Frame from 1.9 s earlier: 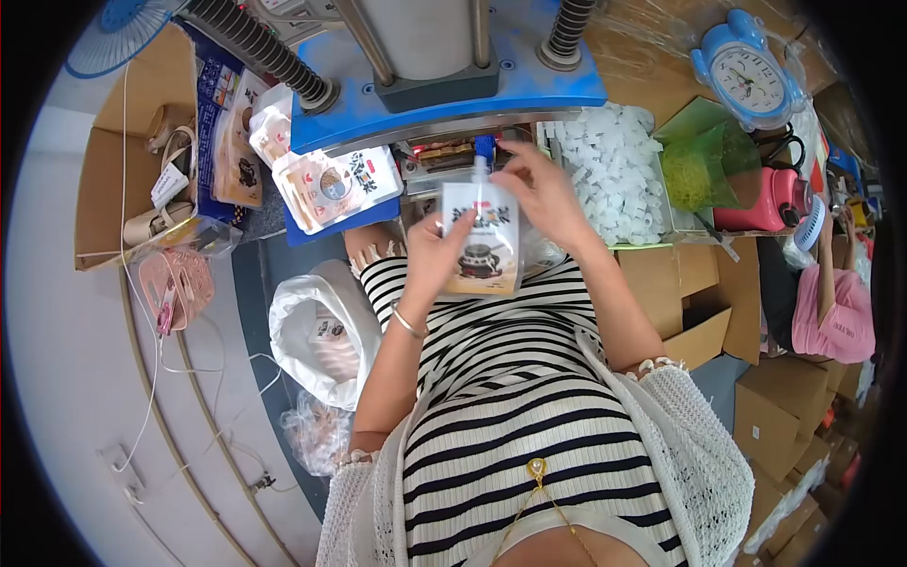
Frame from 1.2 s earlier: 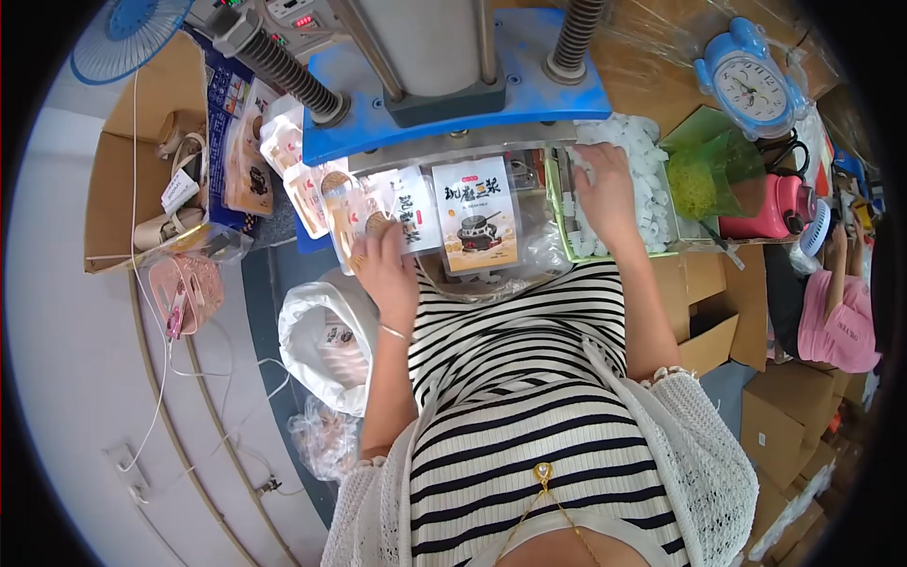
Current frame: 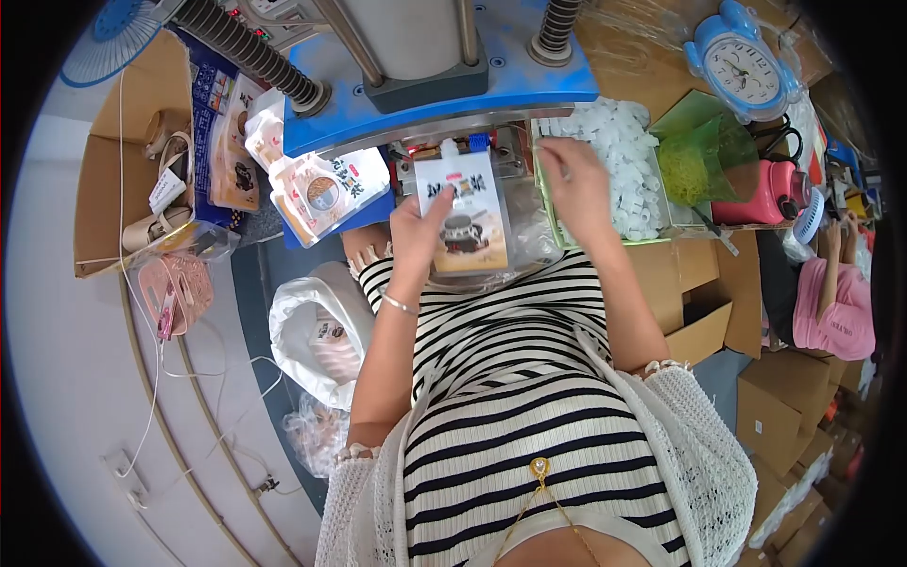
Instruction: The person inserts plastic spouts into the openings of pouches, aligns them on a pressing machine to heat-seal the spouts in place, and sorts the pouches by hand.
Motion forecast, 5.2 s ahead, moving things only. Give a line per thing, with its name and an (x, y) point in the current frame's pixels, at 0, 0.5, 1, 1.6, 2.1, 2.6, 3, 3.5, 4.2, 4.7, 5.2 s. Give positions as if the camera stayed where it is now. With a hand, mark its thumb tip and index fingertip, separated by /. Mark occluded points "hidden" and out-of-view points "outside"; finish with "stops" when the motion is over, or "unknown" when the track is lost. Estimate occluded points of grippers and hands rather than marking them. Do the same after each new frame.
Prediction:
printed pouch: (462, 214) (462, 194) (462, 194) hidden hidden hidden hidden hidden hidden hidden hidden
printed pouch: (335, 190) (357, 195) (434, 223) (470, 222) (461, 197) (461, 197) hidden hidden hidden hidden hidden
printed pouch: hidden hidden (333, 181) (333, 181) (337, 184) (345, 190) (430, 222) (479, 246) (464, 206) (461, 203) hidden
printed pouch: hidden hidden hidden hidden hidden hidden (352, 199) (352, 199) (352, 199) (390, 221) (480, 242)
white plastic spout: hidden hidden (564, 182) (461, 154) hidden hidden hidden hidden hidden hidden hidden
white plastic spout: hidden hidden hidden hidden hidden (568, 153) (518, 172) (506, 172) hidden hidden hidden
white plastic spout: hidden hidden hidden hidden hidden hidden hidden hidden hidden (525, 172) (484, 180)
left hand: (448, 191)/(451, 194) (393, 204)/(364, 191) (426, 229)/(418, 229) (459, 199)/(463, 205) (391, 198)/(365, 181) (358, 218)/(356, 198) (424, 233)/(413, 222) (481, 226)/(481, 231) (448, 183)/(446, 189) (400, 233)/(381, 232) (476, 229)/(474, 231)
right hand: (543, 156)/(544, 144) (562, 188)/(561, 177) (558, 189)/(557, 175) (529, 165)/(526, 148) (567, 172)/(560, 156) (567, 164)/(569, 150) (521, 168)/(518, 157) (502, 174)/(502, 165) (570, 169)/(568, 160) (532, 175)/(537, 163) (488, 180)/(484, 169)

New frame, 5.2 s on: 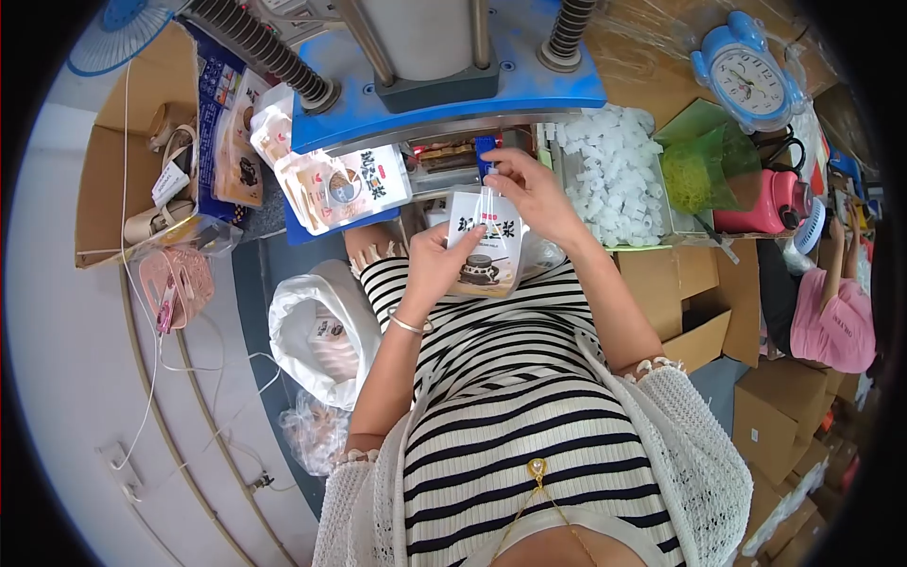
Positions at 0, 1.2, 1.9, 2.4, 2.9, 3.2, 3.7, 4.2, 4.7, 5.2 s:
printed pouch: (483, 244) (463, 220) hidden hidden hidden hidden hidden hidden hidden hidden
printed pouch: (353, 186) (362, 197) (392, 221) (479, 244) (466, 200) (466, 200) hidden hidden hidden hidden
printed pouch: hidden hidden (349, 190) (349, 190) (363, 189) (381, 208) (281, 198) (463, 226) (483, 251) (467, 214)
white plastic spout: (489, 183) (459, 168) hidden hidden hidden hidden hidden hidden hidden hidden
white plastic spout: hidden (569, 172) (526, 176) (480, 176) hidden hidden hidden hidden hidden hidden
white plastic spout: hidden hidden hidden hidden hidden (554, 164) (499, 197) (486, 183) (488, 183) (458, 146)
left hand: (480, 231)/(478, 232) (383, 232)/(375, 214) (389, 232)/(384, 231) (474, 218)/(474, 225) (403, 192)/(387, 194) (396, 227)/(381, 226) (291, 232)/(286, 218) (464, 235)/(456, 234) (483, 230)/(480, 237) (456, 175)/(459, 186)
right hand: (493, 182)/(489, 171) (576, 167)/(574, 159) (528, 177)/(522, 161) (495, 184)/(491, 171) (571, 174)/(573, 164) (555, 163)/(563, 147) (502, 198)/(500, 179) (491, 180)/(486, 163) (488, 186)/(486, 174) (566, 181)/(566, 172)

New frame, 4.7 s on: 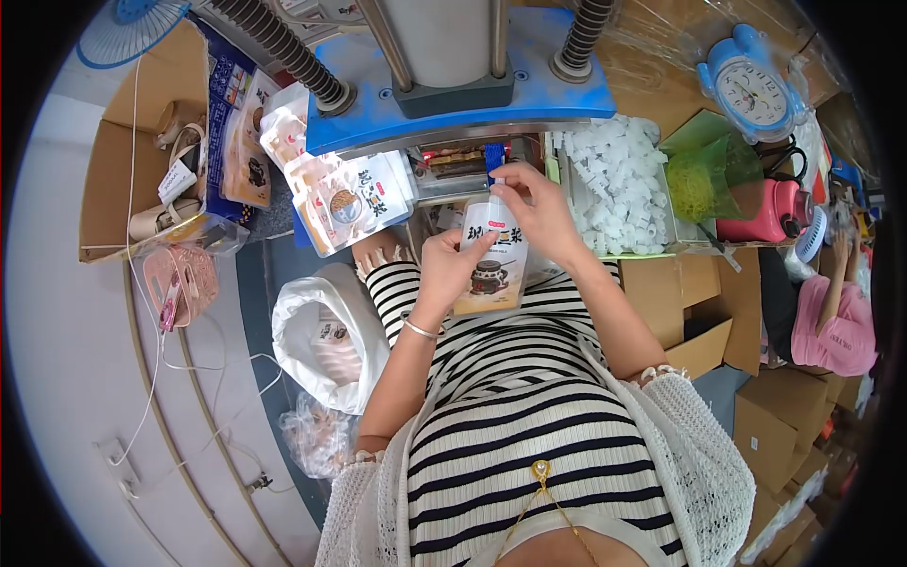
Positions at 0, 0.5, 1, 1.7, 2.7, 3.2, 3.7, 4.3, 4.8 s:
printed pouch: (490, 257) (475, 220) (475, 216) hidden hidden hidden hidden hidden hidden
printed pouch: (356, 201) (356, 201) (367, 202) (349, 232) (476, 211) (472, 211) hidden hidden hidden
printed pouch: hidden hidden hidden (361, 187) (361, 187) (384, 215) (483, 244) (478, 214) (473, 211)
printed pouch: hidden hidden hidden hidden hidden hidden (359, 188) (359, 188) (380, 214)
white plastic spout: (497, 190) (468, 153) hidden hidden hidden hidden hidden hidden hidden
white plastic spout: hidden hidden hidden hidden hidden (584, 170) (503, 185) hidden hidden
left hand: (491, 236)/(487, 242) (466, 181)/(468, 193) (400, 222)/(388, 210) (375, 231)/(370, 222) (463, 188)/(461, 199) (398, 229)/(393, 215) (481, 237)/(476, 241) (469, 190)/(467, 192) (397, 231)/(388, 215)
right hand: (497, 192)/(495, 181) (574, 189)/(573, 181) (588, 212)/(587, 208) (584, 187)/(589, 176) (594, 156)/(594, 149) (587, 171)/(585, 157) (509, 179)/(502, 159) (574, 145)/(575, 134) (567, 150)/(574, 142)

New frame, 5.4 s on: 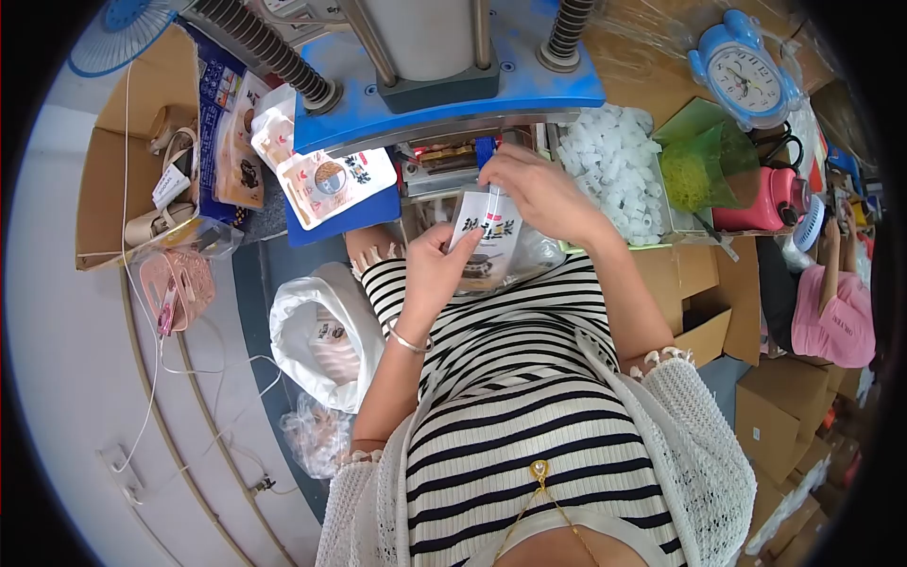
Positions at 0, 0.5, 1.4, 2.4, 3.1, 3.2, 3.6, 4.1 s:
printed pouch: (482, 240) (467, 205) (466, 214) hidden hidden hidden hidden hidden
printed pouch: (339, 179) (339, 179) (353, 192) (479, 239) (465, 202) (465, 202) hidden hidden
printed pouch: hidden hidden hidden (348, 185) (374, 209) (366, 204) (482, 235) (483, 243)
white plastic spout: (495, 189) (483, 178) (465, 161) hidden hidden hidden hidden hidden
white plastic spout: hidden hidden (561, 161) (480, 171) (469, 183) (468, 184) (461, 191) hidden
white plastic spout: hidden hidden hidden hidden hidden (574, 155) (514, 167) (492, 181)
left hand: (478, 233)/(475, 240) (449, 188)/(455, 195) (371, 211)/(359, 207) (470, 215)/(472, 222) (397, 219)/(381, 218) (375, 221)/(363, 224) (470, 232)/(465, 234) (478, 228)/(478, 238)
right hand: (500, 177)/(491, 174) (574, 138)/(573, 123) (559, 161)/(567, 160) (507, 172)/(506, 162) (570, 154)/(566, 139) (571, 157)/(570, 142) (517, 174)/(517, 156) (492, 180)/(499, 169)

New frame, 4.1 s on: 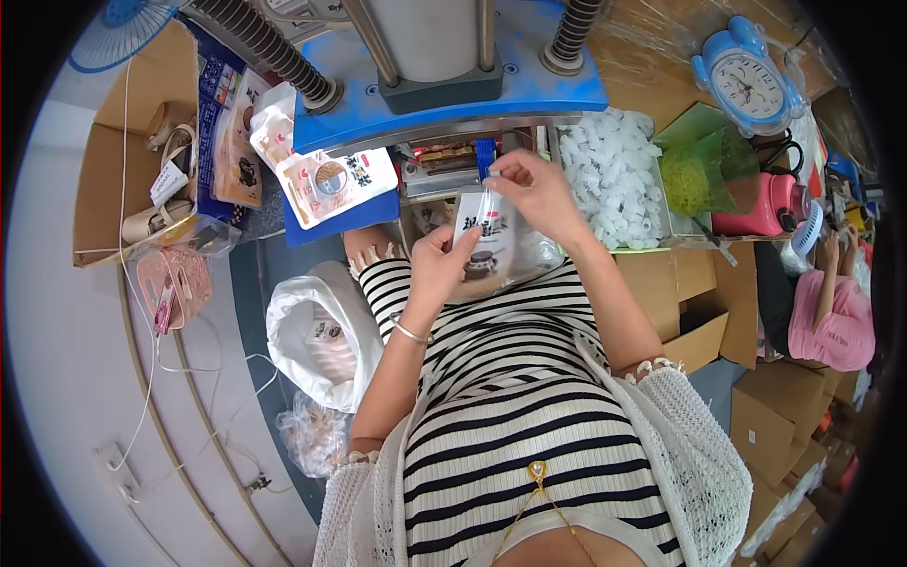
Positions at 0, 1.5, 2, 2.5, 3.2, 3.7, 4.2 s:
printed pouch: (482, 245) (467, 205) hidden hidden hidden hidden hidden
printed pouch: (340, 179) (358, 200) (383, 210) (486, 245) (457, 188) (457, 188) hidden
printed pouch: hidden hidden (352, 189) (352, 189) (373, 201) (477, 242) (489, 247)
white plastic spout: hidden (572, 145) (532, 181) (488, 182) (473, 167) (461, 155) hidden
left hand: (477, 230)/(477, 239) (385, 227)/(373, 209) (385, 237)/(373, 231) (473, 236)/(475, 240) (396, 204)/(374, 198) (470, 226)/(466, 236) (481, 230)/(482, 238)
right hand: (492, 182)/(499, 171) (568, 147)/(570, 135) (544, 175)/(534, 161) (497, 175)/(489, 164) (564, 140)/(562, 127) (492, 174)/(482, 163) (494, 178)/(487, 171)

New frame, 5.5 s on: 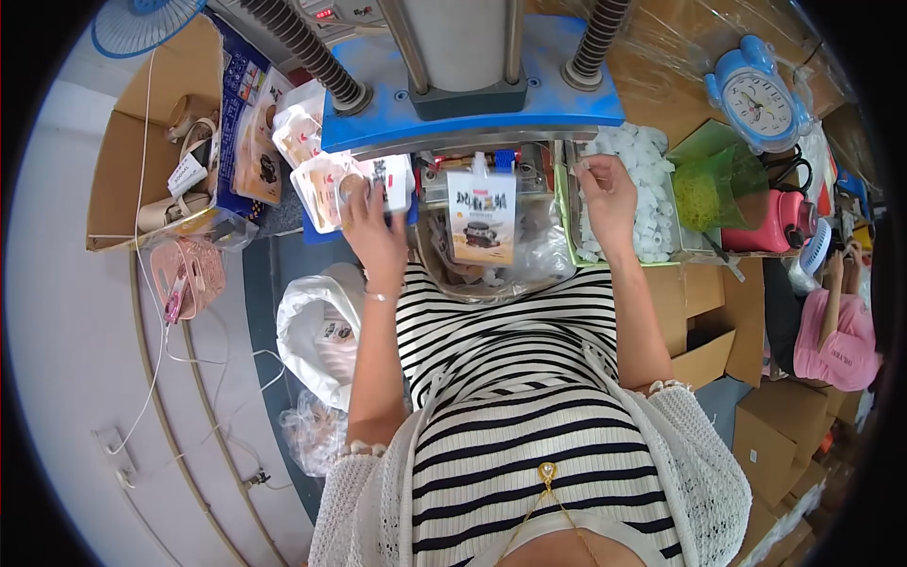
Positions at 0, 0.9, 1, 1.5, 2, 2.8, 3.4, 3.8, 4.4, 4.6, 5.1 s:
printed pouch: (361, 189) (402, 221) (416, 216) (500, 249) (504, 251) (484, 210) hidden hidden hidden hidden hidden
printed pouch: hidden (364, 189) (364, 189) (364, 189) (364, 189) (389, 215) (498, 250) (485, 228) (482, 213) (482, 213) hidden
printed pouch: hidden hidden hidden hidden hidden hidden (365, 184) (365, 184) (387, 199) (389, 204) (492, 235)
white plastic spout: (580, 169) (526, 194) (532, 194) (508, 188) (510, 189) hidden hidden hidden hidden hidden hidden
white plastic spout: hidden hidden hidden hidden hidden hidden (518, 193) (482, 162) hidden hidden hidden
white plastic spout: hidden hidden hidden hidden hidden hidden hidden hidden hidden (583, 171) (504, 185)
left hand: (392, 207)/(384, 192) (403, 231)/(400, 216) (411, 238)/(404, 227) (495, 240)/(496, 240) (498, 241)/(497, 242) (415, 228)/(401, 218) (500, 238)/(493, 243) (478, 200)/(481, 207) (426, 222)/(411, 204) (409, 220)/(403, 208) (486, 233)/(481, 240)
right hand: (579, 168)/(584, 162) (527, 203)/(526, 186) (533, 201)/(534, 185) (507, 189)/(507, 179) (515, 190)/(515, 179) (589, 170)/(586, 158) (523, 190)/(525, 175) (550, 175)/(551, 164) (583, 181)/(584, 170) (582, 178)/(584, 161) (514, 188)/(500, 168)

